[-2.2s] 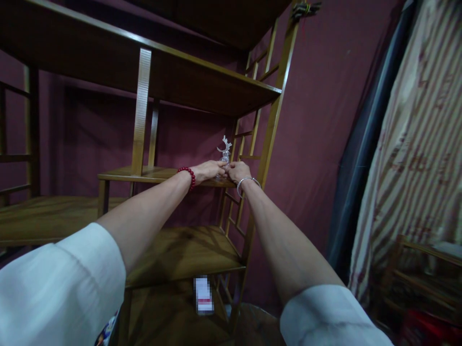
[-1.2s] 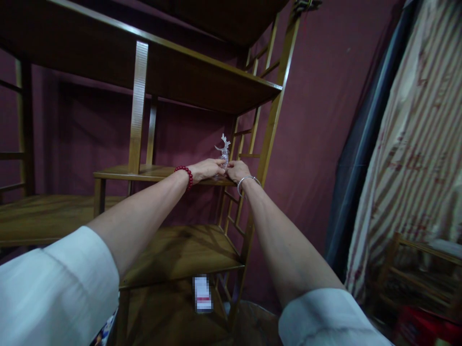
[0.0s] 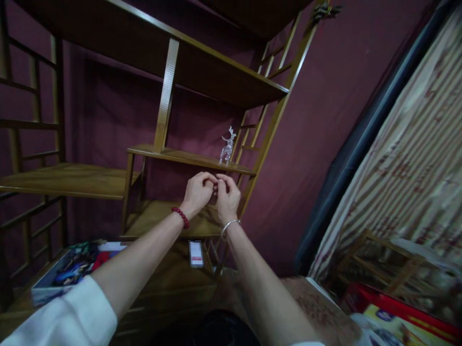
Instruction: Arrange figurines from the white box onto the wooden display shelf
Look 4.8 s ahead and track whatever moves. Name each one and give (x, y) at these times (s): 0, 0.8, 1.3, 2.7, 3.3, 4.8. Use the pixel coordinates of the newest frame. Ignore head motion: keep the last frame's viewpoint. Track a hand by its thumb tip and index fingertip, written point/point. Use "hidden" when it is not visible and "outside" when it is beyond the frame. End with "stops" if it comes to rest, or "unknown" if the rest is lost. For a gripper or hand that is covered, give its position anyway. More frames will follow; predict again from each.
left hand: (209, 183)/(217, 183) (107, 340)/(118, 334) outside (79, 322)/(89, 317) (82, 288)/(89, 286) (93, 274)/(96, 277)
right hand: (222, 182)/(216, 177) (117, 344)/(109, 333) outside/(104, 341) (83, 323)/(79, 316) (87, 290)/(87, 282) (103, 277)/(97, 276)

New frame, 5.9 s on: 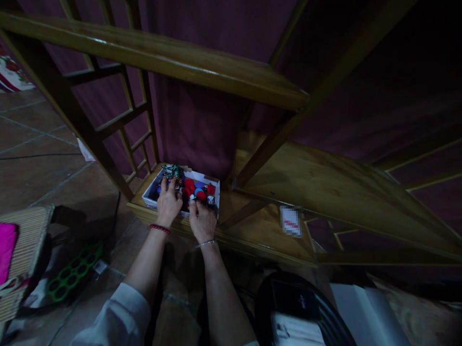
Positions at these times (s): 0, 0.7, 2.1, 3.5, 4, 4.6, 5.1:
green hooded action figure: (172, 174) (170, 176) (196, 193) (195, 191) (196, 191) (193, 187) (194, 188)
left hand: (179, 193)/(176, 178) (178, 189)/(179, 180) (193, 190)/(194, 183) (189, 189)/(189, 179) (187, 189)/(187, 182) (185, 187)/(186, 182) (183, 188)/(183, 178)
right hand: (194, 202)/(191, 206) (194, 203)/(190, 204) (195, 201)/(202, 186) (203, 196)/(207, 189) (202, 196)/(206, 191) (201, 197)/(206, 190) (209, 198)/(210, 188)

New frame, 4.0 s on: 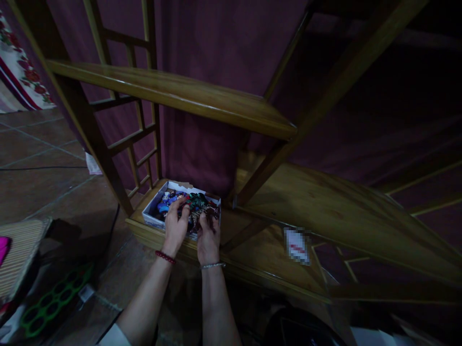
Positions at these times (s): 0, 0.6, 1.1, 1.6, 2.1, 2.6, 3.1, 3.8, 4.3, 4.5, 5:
green hooded action figure: (196, 209) (193, 204) (194, 204) (202, 216) (203, 271) hidden hidden hidden hidden hidden hidden
left hand: (187, 206)/(188, 198) (186, 203)/(187, 199) (184, 205)/(184, 195) (194, 224)/(194, 209) (186, 288)/(183, 250) unknown
right hand: (203, 214)/(206, 209) (201, 215)/(207, 207) (209, 216)/(211, 206) (209, 220)/(208, 212) (224, 301)/(218, 255) unknown

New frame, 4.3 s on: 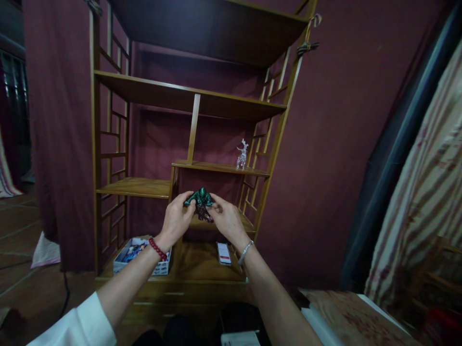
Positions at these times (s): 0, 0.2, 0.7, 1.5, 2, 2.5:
green hooded action figure: (201, 203) (202, 200) (213, 183) (230, 154) (228, 149) (224, 149)
left hand: (194, 202)/(195, 193) (195, 195)/(195, 190) (206, 177)/(205, 176) (223, 151)/(221, 149) (221, 152)/(221, 152) (219, 153)/(218, 152)
right hand: (209, 207)/(205, 196) (211, 202)/(208, 191) (217, 190)/(220, 177) (229, 157)/(229, 155) (227, 151)/(227, 150) (225, 152)/(226, 148)

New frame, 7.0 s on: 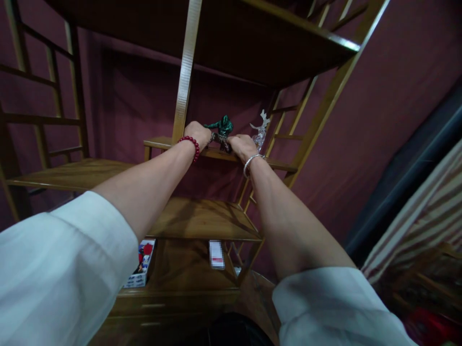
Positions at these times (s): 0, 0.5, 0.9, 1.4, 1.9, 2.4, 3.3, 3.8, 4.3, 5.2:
left hand: (208, 134)/(204, 135) (207, 136)/(204, 136) (207, 136)/(205, 136) (207, 135)/(206, 135) (202, 132)/(201, 122) (206, 136)/(213, 133) (185, 235)/(196, 219) outside (108, 345)/(115, 345) (109, 301)/(122, 274)
right hand: (227, 141)/(228, 146) (227, 144)/(227, 145) (226, 144)/(227, 144) (227, 144)/(227, 145) (244, 140)/(238, 137) (246, 151)/(237, 146) (197, 211)/(190, 190) (133, 344)/(124, 338) (114, 340)/(108, 339) (117, 310)/(119, 298)

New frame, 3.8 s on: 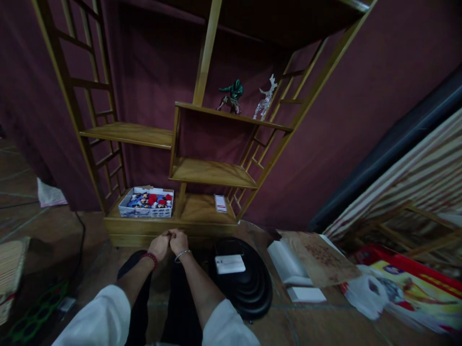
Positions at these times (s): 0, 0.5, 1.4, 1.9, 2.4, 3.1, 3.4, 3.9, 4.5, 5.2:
left hand: (168, 243)/(173, 239) (159, 238)/(162, 239) (153, 221)/(158, 208) (156, 223)/(158, 212) (156, 241)/(159, 232) (154, 240)/(158, 232) (150, 237)/(154, 229) (146, 215)/(149, 210) (151, 211)/(151, 206) (152, 203)/(151, 205)
right hand: (174, 237)/(168, 235) (162, 236)/(158, 237) (160, 225)/(158, 220) (159, 221)/(159, 217) (156, 239)/(155, 236) (153, 239)/(153, 234) (151, 236)/(150, 231) (148, 215)/(145, 214) (154, 211)/(153, 207) (155, 204)/(155, 211)

